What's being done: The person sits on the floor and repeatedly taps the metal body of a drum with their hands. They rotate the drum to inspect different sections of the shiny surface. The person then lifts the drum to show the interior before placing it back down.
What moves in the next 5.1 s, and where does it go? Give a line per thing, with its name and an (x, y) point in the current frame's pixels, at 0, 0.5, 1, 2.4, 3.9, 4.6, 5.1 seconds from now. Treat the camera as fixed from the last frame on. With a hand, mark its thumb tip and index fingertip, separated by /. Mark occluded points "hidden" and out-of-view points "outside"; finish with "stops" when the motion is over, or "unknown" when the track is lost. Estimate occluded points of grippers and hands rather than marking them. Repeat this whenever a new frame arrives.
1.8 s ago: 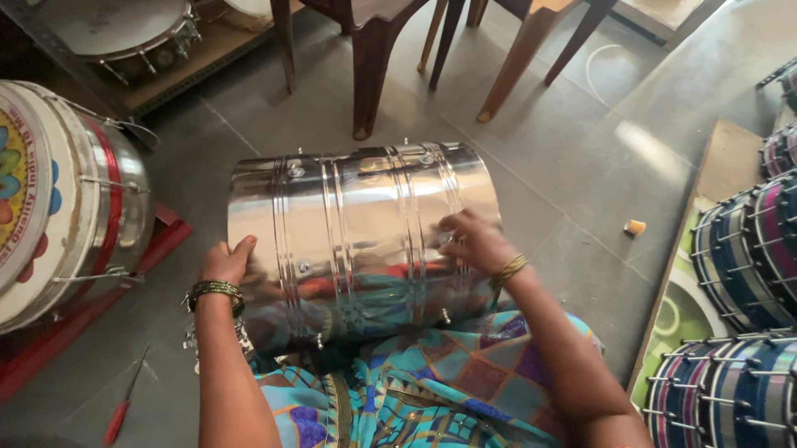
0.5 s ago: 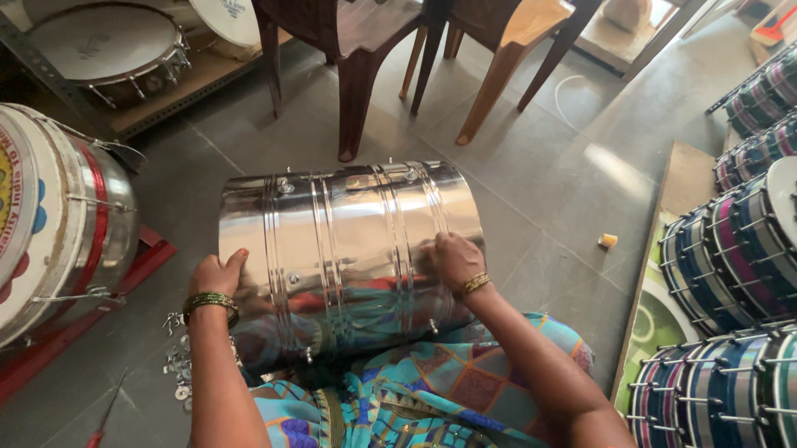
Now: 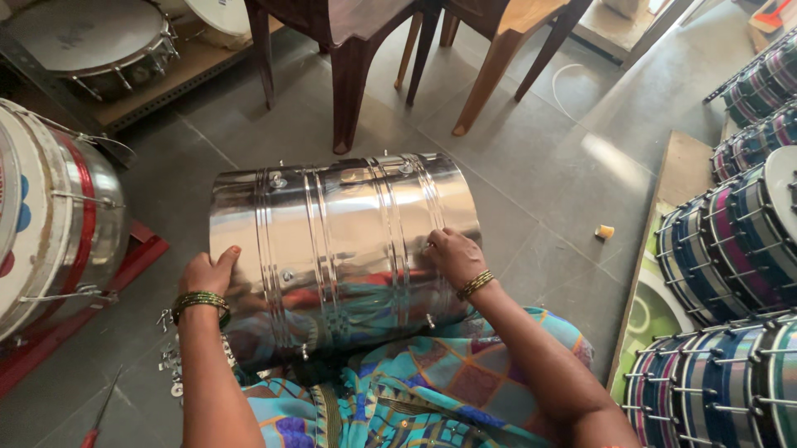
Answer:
shiny steel drum shell: (345, 254) (345, 253) (345, 250) (347, 249) (355, 254) (344, 226) (352, 252)
left hand: (238, 248)/(216, 270) (237, 247)/(215, 269) (235, 248)/(217, 272) (237, 244)/(215, 263) (208, 213)/(210, 223) (217, 218)/(226, 256) (234, 254)/(214, 276)
right hand: (425, 244)/(433, 242) (422, 245)/(435, 244) (421, 246)/(431, 242) (424, 232)/(434, 247) (478, 189)/(477, 191) (463, 199)/(475, 207) (475, 248)/(486, 243)

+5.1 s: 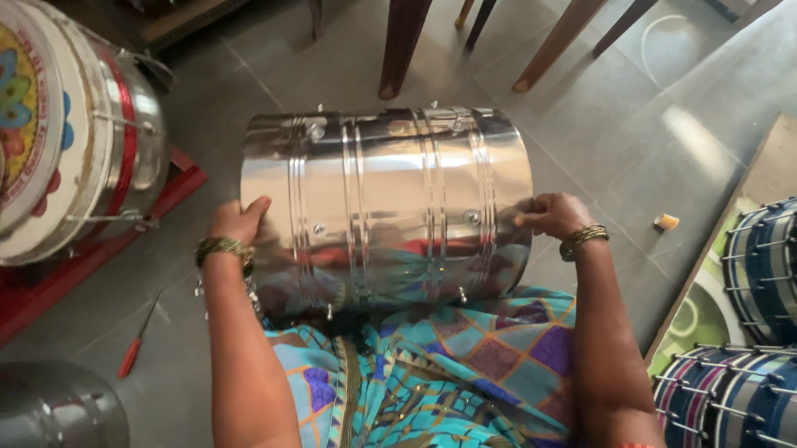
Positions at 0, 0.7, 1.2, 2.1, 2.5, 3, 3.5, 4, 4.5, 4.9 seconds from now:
shiny steel drum shell: (386, 212) (384, 210) (379, 209) (377, 214) (380, 191) (376, 221) (385, 233) (379, 232) stops
left hand: (268, 200)/(248, 220) (268, 197)/(247, 219) (265, 194)/(243, 213) (219, 153)/(233, 183) (213, 153)/(252, 183) (267, 208)/(253, 232) (280, 223)/(264, 244) (272, 223)/(252, 243) (277, 225)/(259, 245) (278, 225)/(257, 247)
right hand: (518, 222)/(529, 217) (464, 209)/(474, 216) (459, 211)/(476, 212) (514, 149)/(513, 172) (514, 168)/(512, 159) (510, 229)/(513, 222) (464, 234)/(478, 223) (465, 237)/(468, 229) (461, 236)/(479, 227) (460, 238)/(471, 238)

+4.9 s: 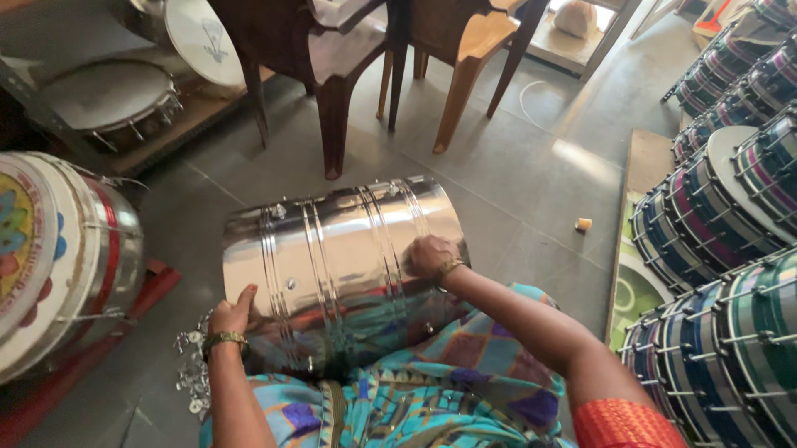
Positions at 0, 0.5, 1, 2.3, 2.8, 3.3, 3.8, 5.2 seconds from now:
shiny steel drum shell: (345, 274) (348, 271) (347, 270) (348, 271) (349, 262) (344, 235) (349, 250) (351, 258)
left hand: (256, 286)/(238, 313) (256, 284)/(239, 305) (256, 284)/(243, 307) (233, 239)/(218, 253) (217, 235)/(226, 258) (222, 237)/(238, 267) (253, 249)/(242, 272) (231, 252)/(219, 265)
right hand: (412, 258)/(422, 258) (424, 248)/(419, 244) (420, 251)/(419, 253) (453, 204)/(459, 205) (443, 192)/(444, 202) (450, 213)/(452, 213) (440, 213)/(447, 212) (457, 222)/(474, 219)

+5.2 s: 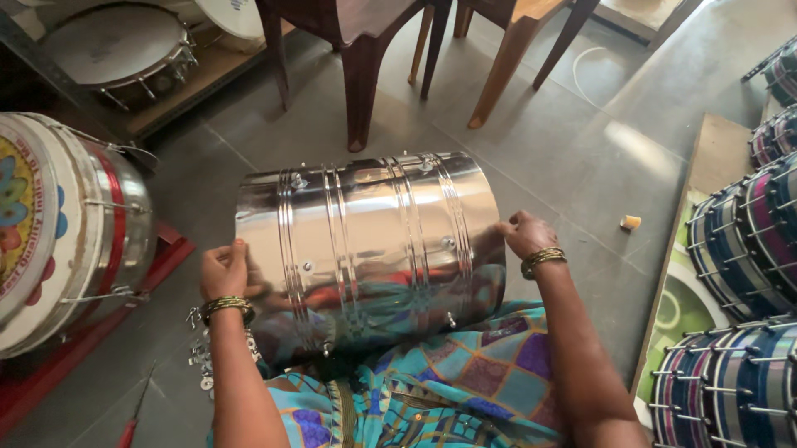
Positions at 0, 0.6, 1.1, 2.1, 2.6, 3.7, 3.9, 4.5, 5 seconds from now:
shiny steel drum shell: (370, 255) (366, 256) (384, 249) (379, 246) (378, 244) (374, 252) (384, 246) (413, 238) (436, 217)
left hand: (242, 241)/(230, 252) (254, 240)/(253, 259) (267, 233)/(270, 248) (292, 233)/(312, 212) (306, 233)/(244, 202) (298, 232)/(272, 196) (295, 231)/(277, 206) (358, 239)/(339, 208) (434, 277)/(401, 230)
right hand: (492, 223)/(511, 219) (482, 238)/(498, 232) (495, 226)/(512, 218) (351, 292)/(345, 235) (364, 268)/(327, 211) (337, 235)/(295, 210) (339, 235)/(294, 217) (412, 241)/(406, 211) (486, 203)/(496, 191)

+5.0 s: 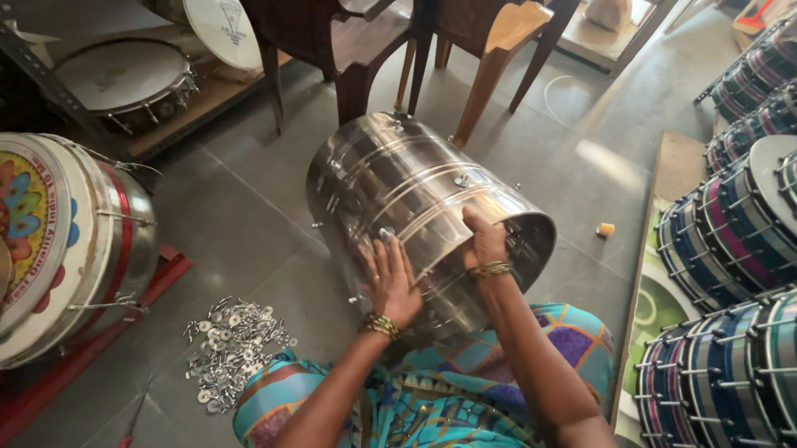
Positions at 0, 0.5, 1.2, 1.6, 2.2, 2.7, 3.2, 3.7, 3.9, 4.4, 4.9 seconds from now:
shiny steel drum shell: (423, 227) (407, 233) (410, 232) (372, 273) (361, 288) (360, 287) (367, 289) (361, 288) (367, 277) stops
left hand: (424, 281)/(392, 240) (353, 237)/(329, 232) (288, 220)/(309, 239) (231, 256)/(267, 274) (276, 284)/(274, 290) (287, 299)/(252, 311) (298, 295)/(256, 277) (318, 294)/(306, 267) (321, 286)/(305, 264) stops
right hand: (467, 211)/(475, 201) (491, 229)/(487, 219) (521, 207)/(519, 211) (493, 220)/(487, 243) (474, 240)/(472, 254) (467, 243)/(471, 253) (469, 246)/(473, 258) (468, 244)/(475, 257) (476, 236)/(489, 226) (443, 275)/(440, 266) (455, 278)/(445, 267)

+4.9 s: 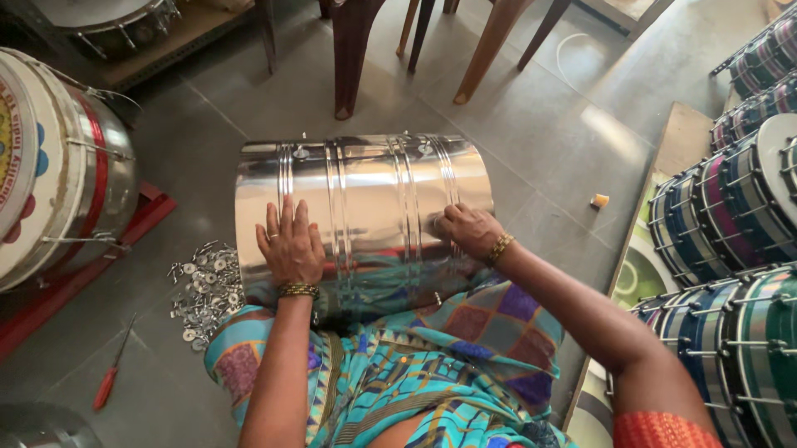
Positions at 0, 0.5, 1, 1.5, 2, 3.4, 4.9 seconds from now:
left hand: (314, 225)/(302, 200) (313, 226)/(302, 200) (313, 227)/(302, 200) (313, 229)/(301, 202) (282, 222)/(267, 209) (251, 232)/(245, 252) (255, 196)/(238, 197)
right hand: (452, 233)/(443, 222) (437, 225)/(442, 222) (437, 221)/(440, 223) (440, 227)/(445, 223) (430, 224)/(440, 223) (439, 225)/(446, 225) (488, 188)/(497, 183)

